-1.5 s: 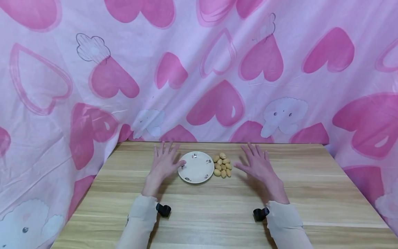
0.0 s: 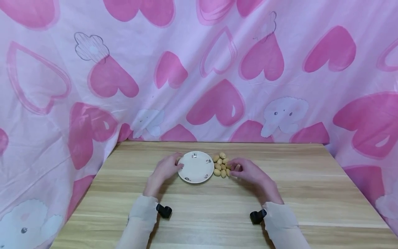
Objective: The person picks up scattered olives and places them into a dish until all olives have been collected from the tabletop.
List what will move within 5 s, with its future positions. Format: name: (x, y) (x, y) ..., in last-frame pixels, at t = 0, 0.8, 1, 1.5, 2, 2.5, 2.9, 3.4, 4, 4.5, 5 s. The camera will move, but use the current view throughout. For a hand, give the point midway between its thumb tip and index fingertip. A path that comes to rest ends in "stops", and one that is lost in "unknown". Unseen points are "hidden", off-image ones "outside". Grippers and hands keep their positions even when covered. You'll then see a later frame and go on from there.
yellow olive: (228, 172) (229, 174) (229, 174) (229, 172) (226, 168) (220, 166) (215, 163) (208, 161) (201, 159) (198, 160) (196, 160)
right hand: (230, 171) (230, 176) (230, 176) (230, 174) (227, 170) (221, 168) (215, 165) (208, 163) (202, 161) (198, 161) (197, 162)

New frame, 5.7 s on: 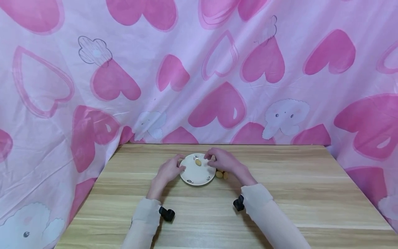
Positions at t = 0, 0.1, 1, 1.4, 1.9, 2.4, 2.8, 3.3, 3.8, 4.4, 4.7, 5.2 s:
yellow olive: hidden hidden hidden hidden (230, 167) (229, 167) (230, 167) (228, 166) (218, 164) (208, 162) (203, 161) (203, 162)
right hand: (207, 162) (209, 162) (223, 166) (228, 167) (232, 169) (232, 169) (232, 168) (230, 166) (218, 165) (209, 162) (204, 163) (203, 163)

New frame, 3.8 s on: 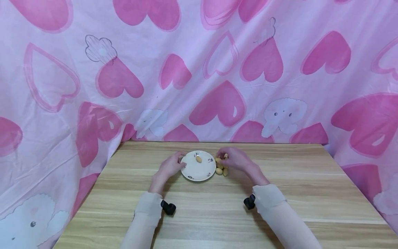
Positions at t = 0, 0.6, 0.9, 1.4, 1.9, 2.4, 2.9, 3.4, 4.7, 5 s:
yellow olive: (218, 160) (209, 158) (204, 158) stops
yellow olive: (227, 160) (227, 160) (227, 160) (227, 160) (227, 160) (227, 160) (227, 160) (227, 160) (218, 160) (214, 160)
right hand: (218, 162) (209, 159) (205, 159) (204, 160) (211, 158) (218, 159) (225, 160) (229, 161) (219, 162) (214, 161)

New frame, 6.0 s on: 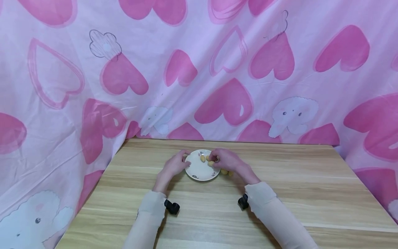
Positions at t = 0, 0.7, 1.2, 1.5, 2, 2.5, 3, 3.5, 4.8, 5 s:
yellow olive: (228, 154) (228, 154) (228, 154) (228, 154) (229, 154) (229, 154) (228, 156) (222, 160) (212, 169) (212, 169)
right hand: (212, 165) (218, 161) (226, 154) (228, 153) (229, 154) (229, 156) (228, 157) (222, 162) (222, 164) (225, 162)

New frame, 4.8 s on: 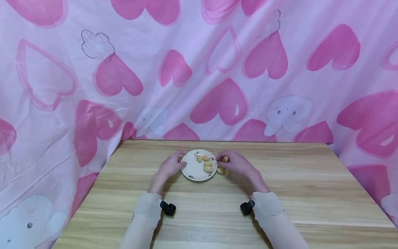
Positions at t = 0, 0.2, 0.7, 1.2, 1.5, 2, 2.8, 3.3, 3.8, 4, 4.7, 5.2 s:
yellow olive: (222, 160) (222, 160) (222, 160) (222, 160) (222, 160) (222, 161) (224, 159) (219, 159) (211, 162) (209, 164) (204, 172) (204, 175)
right hand: (218, 164) (221, 161) (223, 158) (223, 161) (223, 160) (224, 161) (223, 161) (218, 160) (210, 163) (208, 166) (202, 174) (202, 177)

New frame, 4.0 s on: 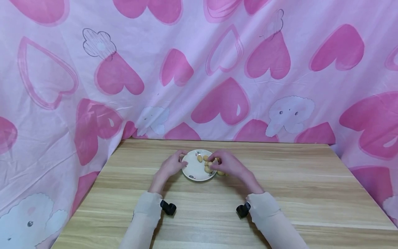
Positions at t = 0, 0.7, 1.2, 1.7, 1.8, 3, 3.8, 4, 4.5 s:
yellow olive: (210, 164) (205, 172) stops
right hand: (209, 166) (203, 174) (203, 177) (213, 165) (214, 164) (228, 164) (229, 166) (228, 165) (226, 162)

